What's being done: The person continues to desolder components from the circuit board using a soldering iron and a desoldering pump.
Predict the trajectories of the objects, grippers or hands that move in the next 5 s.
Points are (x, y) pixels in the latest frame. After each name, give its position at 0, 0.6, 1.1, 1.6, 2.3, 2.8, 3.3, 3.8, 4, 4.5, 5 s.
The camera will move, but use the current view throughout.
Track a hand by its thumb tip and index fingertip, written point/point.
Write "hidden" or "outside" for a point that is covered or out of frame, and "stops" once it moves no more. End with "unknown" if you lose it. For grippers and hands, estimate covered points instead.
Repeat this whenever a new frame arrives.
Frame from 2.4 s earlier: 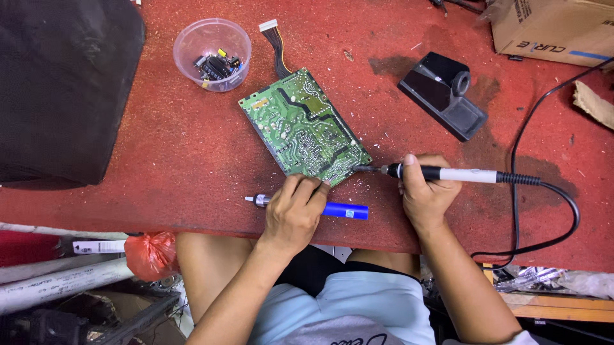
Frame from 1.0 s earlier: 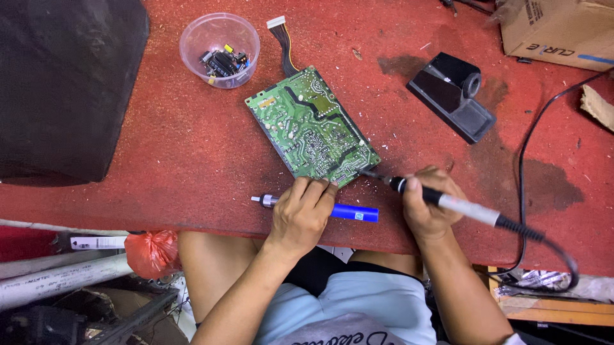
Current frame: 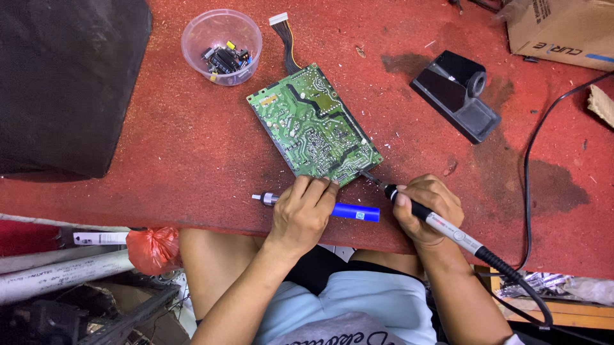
green circuit board: (315, 127) (314, 128) (317, 127) (358, 135) (360, 131) (362, 124) (342, 135) (351, 134) (350, 132) (349, 129) (359, 128)
black and white soldering iron: (428, 217) (429, 215) (445, 213) (450, 180) (452, 163) (489, 150) (514, 128) (534, 110) (517, 107) (471, 92) (482, 100)
blue desoldering pump: (328, 207) (328, 208) (324, 208) (343, 203) (328, 188) (306, 174) (269, 173) (284, 172) (281, 167) (280, 161) (304, 164)
black soldering iron stand: (456, 95) (456, 95) (456, 95) (456, 95) (456, 95) (456, 95) (456, 95) (456, 95) (450, 96) (418, 89) (418, 89)
left hand: (331, 187)/(337, 186) (332, 188)/(337, 186) (329, 189)/(335, 181) (363, 172)/(363, 171) (355, 158)/(352, 159) (340, 146)/(336, 146) (312, 153)/(305, 151) (322, 154)/(317, 151) (321, 150)/(314, 147) (318, 145)/(310, 144) (324, 147)/(329, 148)
right hand: (398, 191)/(400, 191) (400, 190)/(404, 193) (407, 201)/(413, 179) (387, 163)/(448, 154) (394, 145)/(459, 132) (476, 130)/(506, 111) (524, 125)/(519, 106) (554, 94)/(518, 95) (537, 88)/(503, 97) (482, 72)/(455, 92) (369, 150)/(397, 137)

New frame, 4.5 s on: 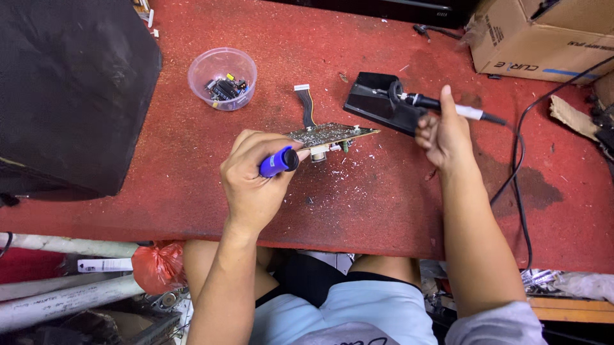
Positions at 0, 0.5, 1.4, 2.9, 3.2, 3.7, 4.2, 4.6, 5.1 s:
blue desoldering pump: (273, 164) (293, 167) (303, 178) (301, 174) (265, 160) (267, 161) (277, 164) (274, 161) (280, 163)
left hand: (304, 150)/(298, 148) (310, 152)/(313, 151) (323, 154)/(323, 157) (320, 157)/(324, 154) (298, 151)/(296, 146) (304, 151)/(297, 146) (309, 153)/(303, 148) stops
right hand: (446, 88)/(427, 107) (351, 156)/(374, 143) (361, 148)/(371, 147) (353, 148)/(365, 147) (344, 144)/(375, 110) (350, 147)/(361, 143) (367, 142)/(369, 144) (344, 149)/(376, 135) (336, 154)/(382, 135)

